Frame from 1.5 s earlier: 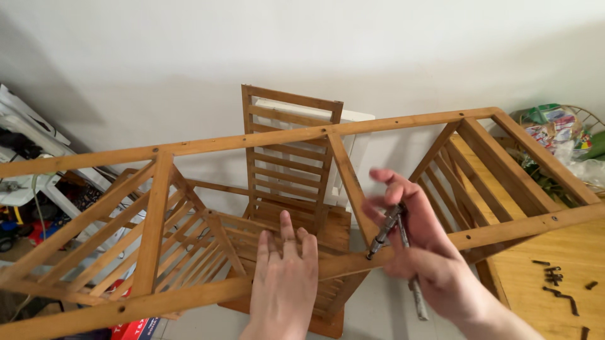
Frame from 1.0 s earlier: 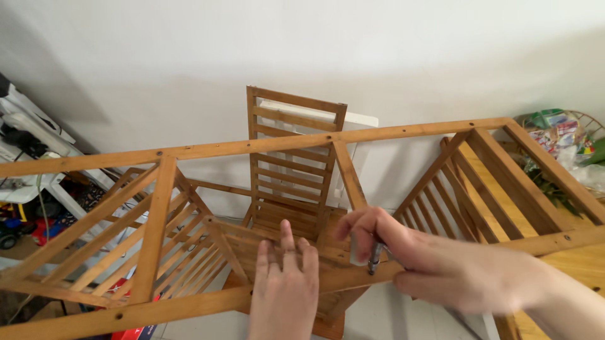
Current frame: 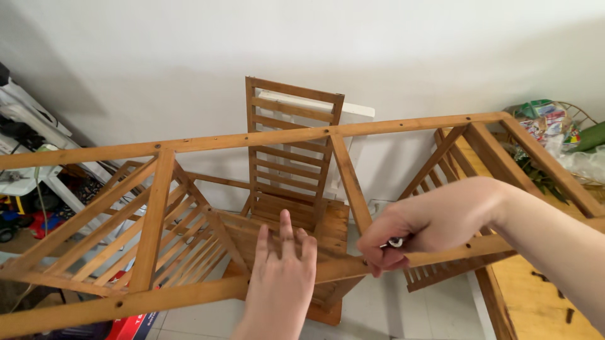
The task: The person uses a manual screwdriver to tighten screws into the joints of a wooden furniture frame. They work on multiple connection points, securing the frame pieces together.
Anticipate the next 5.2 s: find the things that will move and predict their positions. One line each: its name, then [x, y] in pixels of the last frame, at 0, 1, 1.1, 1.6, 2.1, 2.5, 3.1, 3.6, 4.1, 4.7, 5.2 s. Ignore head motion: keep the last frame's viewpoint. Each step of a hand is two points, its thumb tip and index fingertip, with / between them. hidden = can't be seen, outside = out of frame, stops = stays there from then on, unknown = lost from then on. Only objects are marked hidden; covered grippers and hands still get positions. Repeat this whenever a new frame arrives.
metal T-handle screwdriver: [394, 243] [391, 239] [392, 239] [389, 239] [370, 241] [370, 257] [367, 243] [475, 268] [371, 252] [367, 235] [374, 235]
left hand: [298, 264]/[300, 230] [302, 256]/[303, 220] [301, 256]/[302, 220] [300, 258]/[303, 219] [300, 260]/[302, 219] [300, 266]/[301, 220] [333, 298]/[302, 218] [333, 301]/[308, 217] [338, 303]/[301, 215] [371, 260]/[363, 241] [377, 265]/[365, 260]
right hand: [403, 256]/[407, 254] [380, 251]/[378, 251] [382, 252]/[380, 251] [378, 254]/[375, 243] [360, 256]/[366, 235] [362, 272]/[362, 255] [361, 253]/[367, 230] [359, 250]/[363, 240] [360, 254]/[361, 250] [363, 245]/[350, 218] [358, 315]/[372, 260]

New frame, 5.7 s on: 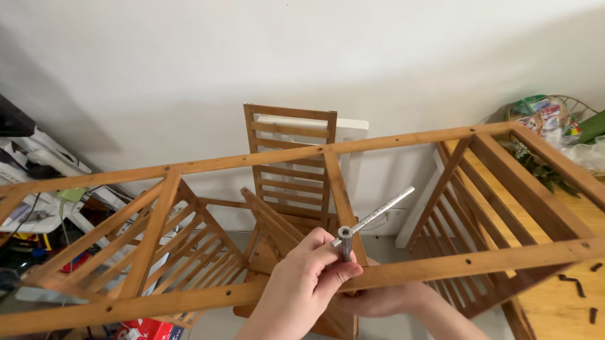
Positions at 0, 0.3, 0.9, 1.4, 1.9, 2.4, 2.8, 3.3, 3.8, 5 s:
metal T-handle screwdriver: [347, 233] [352, 245] [359, 251] [353, 251] [364, 259] [345, 247] [368, 263] [342, 267] [346, 271] [354, 216]
slatted wooden shelf panel: [282, 234] [278, 236] [297, 230] [286, 228] [283, 246] [266, 227] [274, 235] [263, 227] [269, 229] [284, 243]
left hand: [354, 268]/[348, 263] [359, 273]/[353, 264] [361, 276]/[349, 269] [360, 280]/[357, 240] [401, 281]/[372, 277] [361, 241]/[354, 231] [384, 250]/[371, 238] [362, 268]/[355, 251] [360, 258]/[345, 247] [372, 311]/[318, 240]
right hand: [335, 299]/[335, 281] [335, 293]/[332, 279] [322, 286]/[327, 251] [332, 279]/[322, 254] [334, 294]/[335, 260] [334, 302]/[334, 281] [330, 293]/[328, 282] [333, 305]/[329, 289] [354, 316]/[358, 267] [349, 225]/[345, 195]

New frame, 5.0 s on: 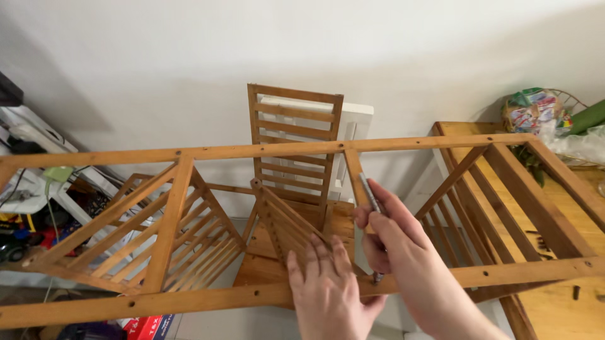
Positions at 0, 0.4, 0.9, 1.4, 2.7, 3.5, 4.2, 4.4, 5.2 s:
metal T-handle screwdriver: [375, 208] [341, 217] [332, 215] [319, 250] [386, 265] [364, 237] [360, 253] [364, 236] [362, 220]
slatted wooden shelf panel: [291, 231] [294, 226] [310, 225] [329, 202] [329, 231] [326, 208] [327, 207] [326, 209] [322, 208]
small dark screw: [375, 282] [371, 280] [365, 278] [356, 299] [358, 291] [352, 283] [346, 294] [347, 285] [347, 279]
left hand: [386, 302]/[331, 230] [379, 302]/[331, 228] [370, 300]/[358, 270] [354, 316]/[360, 286] [357, 301]/[341, 234] [358, 294]/[334, 238] [355, 304]/[327, 243] [355, 299]/[329, 242] [352, 298]/[330, 238]
right hand: [373, 217]/[364, 184] [360, 231]/[329, 204] [348, 223]/[317, 197] [338, 255]/[297, 243] [340, 240]/[339, 233] [347, 255]/[330, 222] [330, 257]/[343, 233] [341, 239]/[345, 205] [341, 224]/[343, 213]

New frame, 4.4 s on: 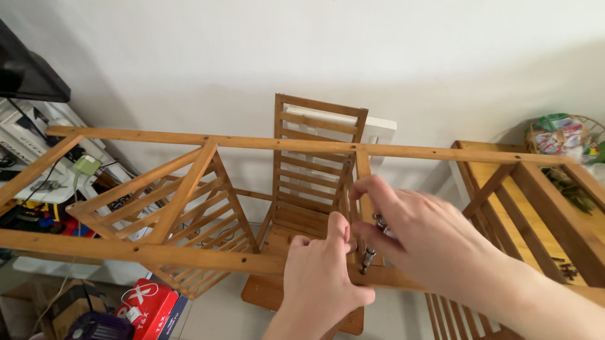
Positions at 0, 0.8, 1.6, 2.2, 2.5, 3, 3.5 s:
metal T-handle screwdriver: [380, 229] [380, 213] [355, 233] [382, 223] [401, 220] [382, 222] [390, 237]
small dark screw: [362, 272] [363, 265] [363, 272] [372, 263] [369, 260] [366, 260] [368, 267]
left hand: [367, 292]/[345, 236] [364, 291]/[347, 233] [360, 300]/[352, 244] [384, 288]/[359, 235] [383, 289]/[354, 229] [382, 288]/[358, 245] [384, 297]/[360, 223]
right hand: [359, 229]/[364, 200] [360, 216]/[363, 205] [376, 203]/[376, 243] [391, 190]/[382, 183] [382, 193]/[373, 176] [356, 201]/[355, 209] [421, 256]/[405, 234]

